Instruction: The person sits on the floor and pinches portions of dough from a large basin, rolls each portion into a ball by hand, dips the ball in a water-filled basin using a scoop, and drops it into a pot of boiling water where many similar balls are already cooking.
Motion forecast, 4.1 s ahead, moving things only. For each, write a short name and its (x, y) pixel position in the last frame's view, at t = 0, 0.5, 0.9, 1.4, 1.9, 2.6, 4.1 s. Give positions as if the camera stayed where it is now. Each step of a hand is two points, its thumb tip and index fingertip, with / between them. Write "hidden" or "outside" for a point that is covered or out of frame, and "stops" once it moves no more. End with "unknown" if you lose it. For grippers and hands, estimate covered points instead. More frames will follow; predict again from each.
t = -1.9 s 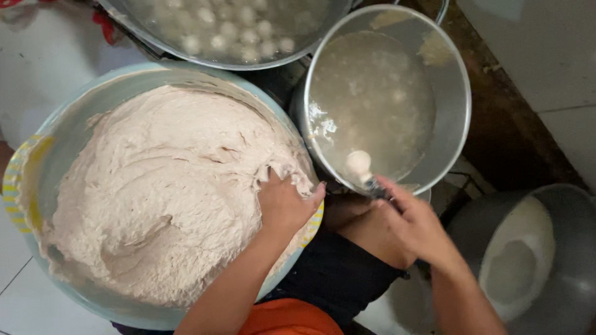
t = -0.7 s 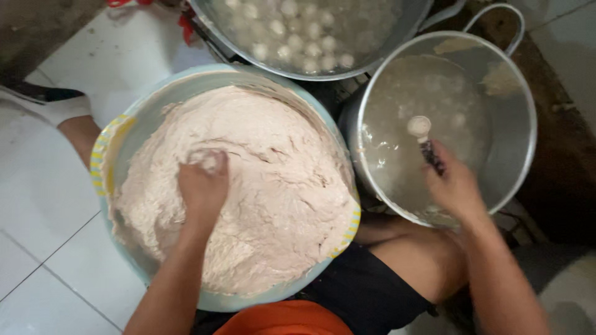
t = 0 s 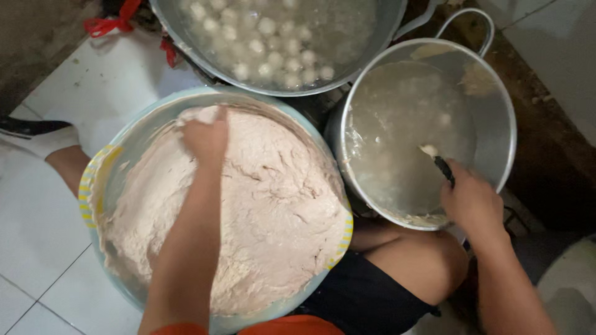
small scoop with black handle: (439, 162) (390, 192) (355, 217) (403, 166) (375, 205) (403, 181) (408, 135)
pale dough ball: hidden (326, 191) (335, 203) (392, 146) hidden hidden hidden
pale dough ball: hidden hidden hidden hidden (328, 203) (381, 168) hidden
left hand: (224, 93)/(186, 99) (343, 188)/(332, 187) (343, 207)/(338, 198) (331, 200)/(316, 183) (344, 197)/(332, 197) (345, 196)/(333, 191) (337, 181)/(328, 185)
right hand: (446, 181)/(451, 161) (396, 216)/(391, 195) (370, 239)/(363, 210) (412, 187)/(409, 159) (389, 225)/(385, 205) (413, 201)/(414, 181) (410, 157)/(416, 137)

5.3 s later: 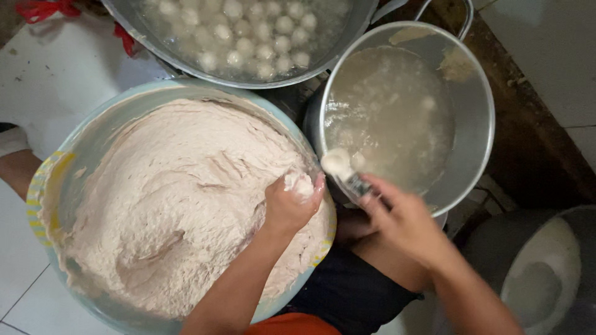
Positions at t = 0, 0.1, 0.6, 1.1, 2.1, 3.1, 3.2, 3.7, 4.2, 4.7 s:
small scoop with black handle: (353, 181) (340, 194) (349, 170) (357, 175) (354, 143) (331, 192) (341, 178) (367, 125) (333, 203) (386, 147)
pale dough ball: (304, 188) (309, 188) (333, 147) hidden hidden hidden hidden hidden hidden hidden
pale dough ball: hidden hidden hidden hidden hidden (312, 173) (324, 156) hidden hidden hidden
pale dough ball: hidden hidden hidden hidden hidden hidden hidden hidden (311, 186) (380, 124)
left hand: (320, 179)/(308, 182) (322, 188)/(310, 182) (310, 181)/(297, 167) (318, 179)/(309, 180) (316, 187)/(303, 177) (308, 189)/(286, 177) (303, 189)/(272, 171) (321, 180)/(313, 180) (320, 186)/(315, 183) (284, 179)/(270, 190)
right hand: (368, 197)/(364, 175) (353, 214)/(348, 185) (363, 190)/(352, 169) (372, 193)/(366, 173) (365, 163)/(358, 142) (351, 209)/(337, 192) (358, 199)/(346, 180) (373, 144)/(374, 124) (348, 218)/(339, 194) (398, 174)/(394, 148)

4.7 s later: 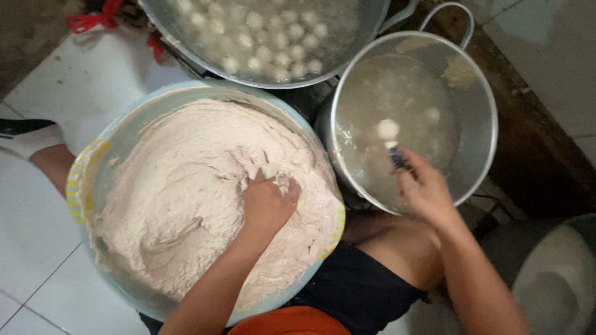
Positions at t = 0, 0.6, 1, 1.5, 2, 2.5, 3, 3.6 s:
small scoop with black handle: (394, 151) (422, 144) (411, 148) (343, 204) (375, 168) (344, 201) (373, 142) (350, 188)
pale dough ball: hidden hidden hidden (323, 190) (351, 160) hidden hidden hidden
pale dough ball: hidden hidden hidden hidden hidden (323, 188) (362, 121) hidden
left hand: (294, 179)/(281, 189) (251, 94)/(203, 91) (325, 168)/(315, 175) (331, 194)/(329, 185) (327, 181)/(316, 176) (329, 189)/(329, 182) (318, 196)/(300, 171) (328, 177)/(318, 178)
right hand: (405, 177)/(401, 152) (428, 164)/(429, 144) (414, 172)/(419, 154) (354, 222)/(348, 196) (385, 185)/(382, 162) (356, 221)/(350, 195) (378, 157)/(377, 134) (365, 205)/(357, 191)

